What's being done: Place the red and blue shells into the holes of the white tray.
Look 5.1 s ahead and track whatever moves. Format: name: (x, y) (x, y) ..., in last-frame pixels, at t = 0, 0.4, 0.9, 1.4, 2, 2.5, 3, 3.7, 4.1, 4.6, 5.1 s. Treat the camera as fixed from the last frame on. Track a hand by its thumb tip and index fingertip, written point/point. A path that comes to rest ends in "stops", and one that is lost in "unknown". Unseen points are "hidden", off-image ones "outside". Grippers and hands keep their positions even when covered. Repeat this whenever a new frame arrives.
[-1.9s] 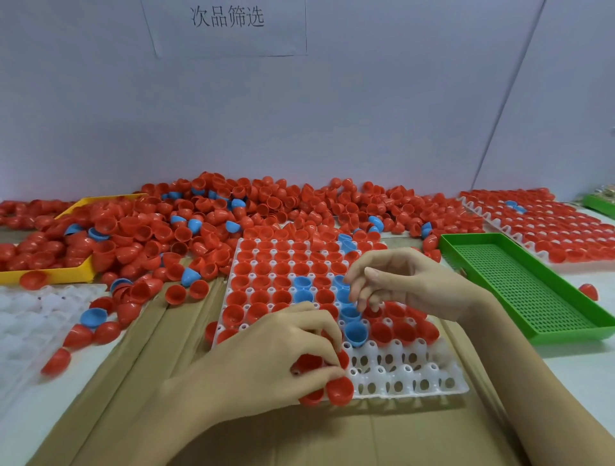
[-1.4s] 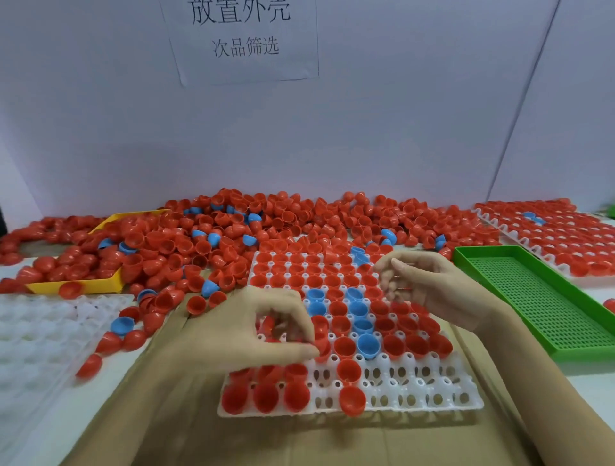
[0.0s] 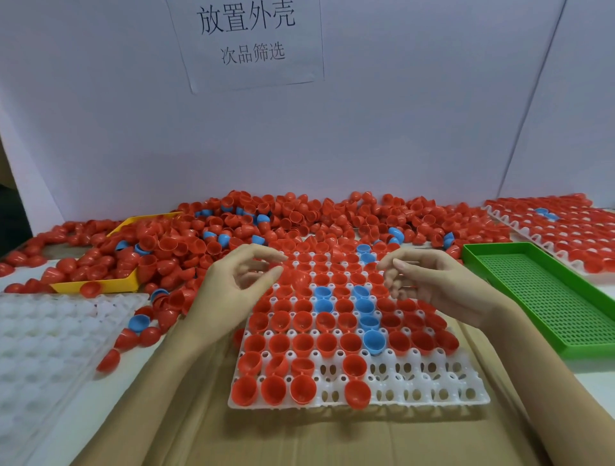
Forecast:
right hand: (396, 265)/(377, 269) (396, 268)/(379, 270) (393, 271)/(376, 272) (395, 270)/(379, 273) (442, 251)/(421, 245) (423, 268)/(414, 271) (417, 234)/(404, 241) (367, 226)/(358, 226) (358, 234)/(329, 235) (369, 229)/(367, 221) (359, 238)/(352, 235)

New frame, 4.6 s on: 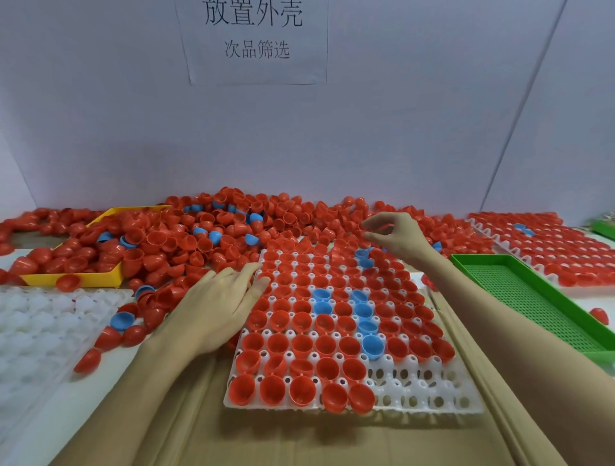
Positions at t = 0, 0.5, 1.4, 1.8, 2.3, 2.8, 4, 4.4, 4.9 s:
red shell: hidden (348, 246) (384, 335) (386, 386) (387, 396) stops
red shell: hidden hidden hidden hidden hidden hidden (370, 264) (377, 262) (395, 286)
left hand: (264, 277)/(265, 260) (264, 277)/(265, 267) (263, 279)/(264, 273) (264, 279)/(265, 277) (263, 281)/(265, 277) (262, 278)/(266, 272) (262, 280)/(268, 279) stops
right hand: (364, 234)/(363, 226) (353, 242)/(346, 239) (386, 346)/(387, 345) (371, 375)/(388, 378) (376, 338)/(395, 359) (350, 231)/(342, 233) (381, 273)/(382, 268) (393, 270)/(391, 266) (408, 267)/(391, 279)

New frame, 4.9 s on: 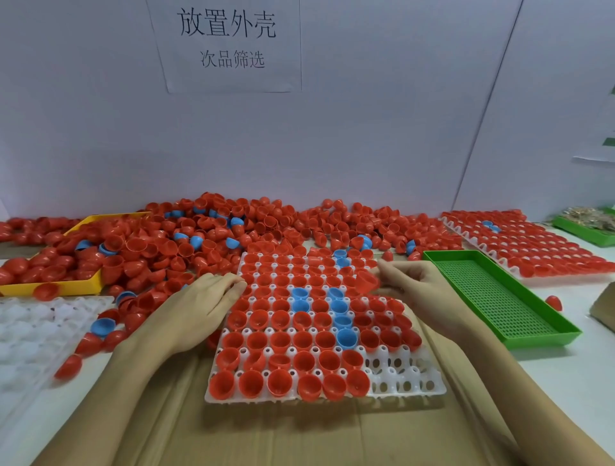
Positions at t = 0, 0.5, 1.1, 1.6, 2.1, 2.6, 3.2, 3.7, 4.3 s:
red shell: (366, 282) (378, 332) (382, 384) stops
red shell: hidden hidden hidden hidden hidden hidden hidden (291, 234) (305, 219)
left hand: (239, 281)/(245, 280) (241, 283)/(245, 287) (242, 284)/(247, 282) (241, 284)/(246, 281) (240, 283)/(243, 298) (239, 282)/(247, 287) (242, 285)/(249, 283) stops
right hand: (377, 263)/(363, 275) (390, 336)/(381, 327) (372, 402)/(381, 389) (381, 385)/(383, 388) (386, 341)/(372, 336) (388, 327)/(373, 325) (352, 302)/(354, 300) (297, 226)/(288, 223) (316, 220)/(313, 214)

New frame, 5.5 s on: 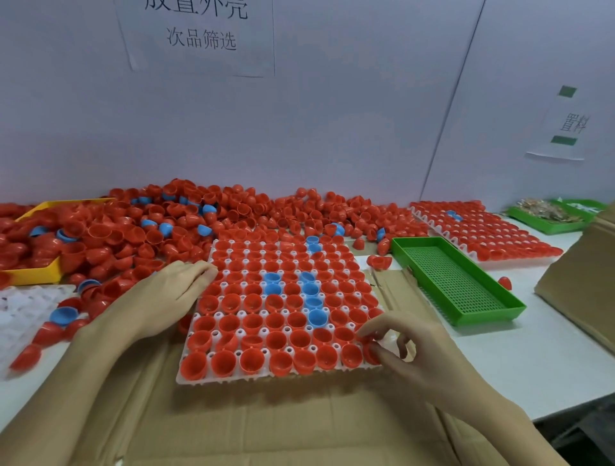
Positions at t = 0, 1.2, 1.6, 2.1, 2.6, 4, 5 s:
red shell: hidden hidden hidden (297, 213) (295, 216) (386, 333) (392, 348)
right hand: (373, 349)/(359, 335) (326, 206)/(329, 206) (355, 227)/(350, 230) (303, 219)/(292, 206) (300, 215)/(300, 214) (390, 328)/(372, 321) (376, 335)/(382, 339)

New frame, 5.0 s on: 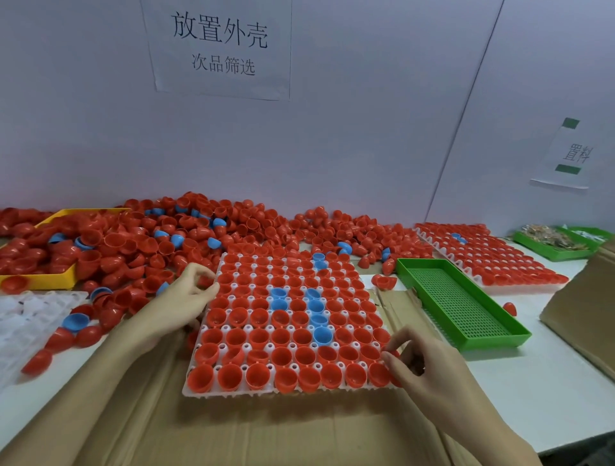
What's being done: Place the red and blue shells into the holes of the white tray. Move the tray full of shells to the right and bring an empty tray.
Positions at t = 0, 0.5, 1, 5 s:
white tray filled with shells: (296, 315) (299, 316) (302, 318) (481, 245)
right hand: (381, 357)/(387, 360) (375, 349)/(379, 348) (290, 254)/(289, 246) unknown

